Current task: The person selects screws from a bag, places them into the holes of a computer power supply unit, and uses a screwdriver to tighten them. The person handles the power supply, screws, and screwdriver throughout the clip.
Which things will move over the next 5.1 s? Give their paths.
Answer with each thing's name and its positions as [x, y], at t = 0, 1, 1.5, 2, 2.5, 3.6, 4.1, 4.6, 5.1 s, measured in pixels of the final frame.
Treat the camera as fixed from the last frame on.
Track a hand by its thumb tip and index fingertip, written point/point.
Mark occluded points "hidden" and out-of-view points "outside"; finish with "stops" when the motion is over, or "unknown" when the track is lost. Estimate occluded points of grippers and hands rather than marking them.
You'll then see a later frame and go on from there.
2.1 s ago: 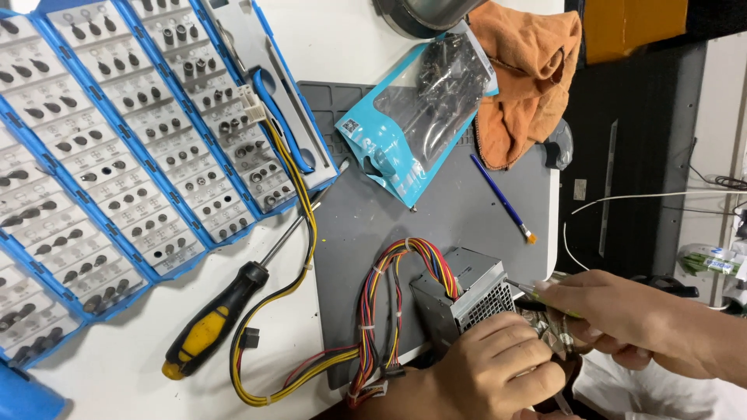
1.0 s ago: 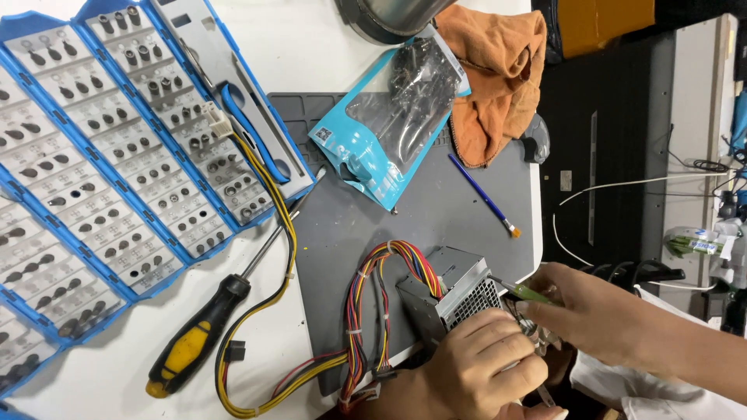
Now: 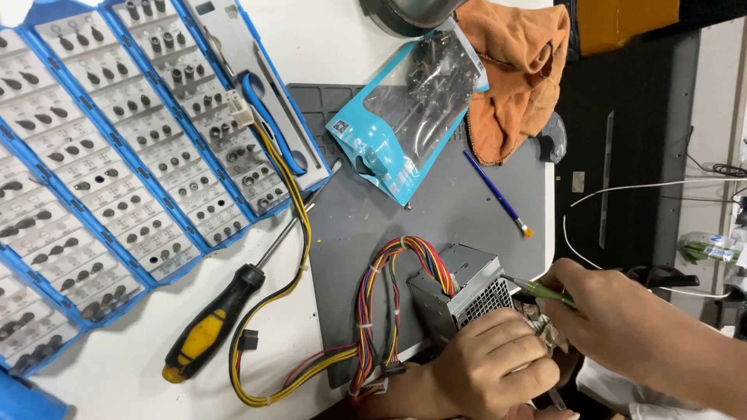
silver power supply unit with colored cables: [465, 296] [465, 298] [464, 296] [464, 301] [459, 295] [446, 297] [444, 297] [467, 317] [477, 330]
small green screwdriver: [542, 291] [535, 284] [528, 286] [527, 281] [528, 281] [526, 285] [524, 286] [548, 323] [515, 331]
metal tweezers: [557, 400] [556, 399] [555, 399] hidden hidden hidden hidden [559, 406] [499, 373]
left hand: [578, 413]/[540, 371] [578, 414]/[547, 373] [577, 409]/[544, 372] [576, 419]/[550, 375] [573, 408]/[549, 368] [541, 402]/[535, 375] [538, 392]/[540, 371] [574, 415]/[555, 378] [519, 363]/[512, 338]
right hand: [546, 303]/[562, 309] [554, 303]/[571, 301] [535, 288]/[566, 313] [579, 294]/[571, 309] [535, 298]/[576, 307] [529, 284]/[569, 332] [527, 274]/[551, 327] [510, 353]/[535, 336] [491, 365]/[486, 322]

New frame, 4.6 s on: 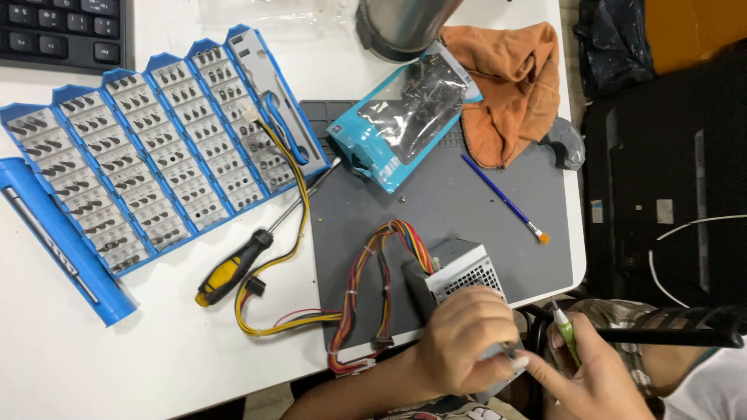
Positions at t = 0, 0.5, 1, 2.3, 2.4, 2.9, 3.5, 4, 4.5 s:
silver power supply unit with colored cables: [465, 297] [487, 324] [501, 307] [506, 286] stops
small green screwdriver: [566, 333] [538, 346] [590, 334] [609, 273] [597, 266] [567, 283] [556, 313] [542, 347] [477, 400]
metal tweezers: [510, 351] [449, 302] hidden outside outside [548, 331] [517, 407] outside hidden
left hand: [518, 355]/[515, 332] [468, 298]/[467, 279] [425, 292]/[450, 283] outside outside [570, 337]/[541, 339] outside/[498, 390] outside outside
right hand: [521, 357]/[552, 346] [506, 374]/[507, 333] [567, 341]/[561, 322] [600, 282]/[593, 276] [590, 272]/[587, 260] [558, 292]/[571, 268] [554, 328]/[549, 303] [547, 368]/[549, 352] outside

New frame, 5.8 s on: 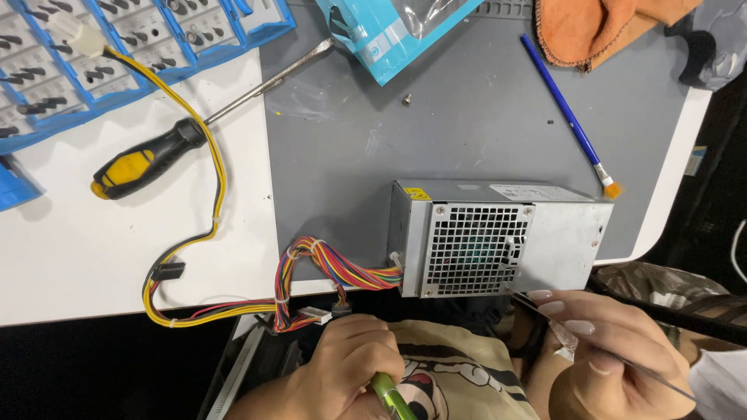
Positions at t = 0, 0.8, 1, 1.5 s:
metal tweezers: [601, 349] [567, 346] [575, 343] [623, 339]
left hand: [392, 397]/[393, 375] [395, 397]/[402, 402] [403, 399]/[408, 405] [451, 414]/[448, 410]
right hand: [600, 357]/[574, 325] [588, 377]/[570, 336] [598, 346]/[580, 322] [665, 345]/[618, 322]

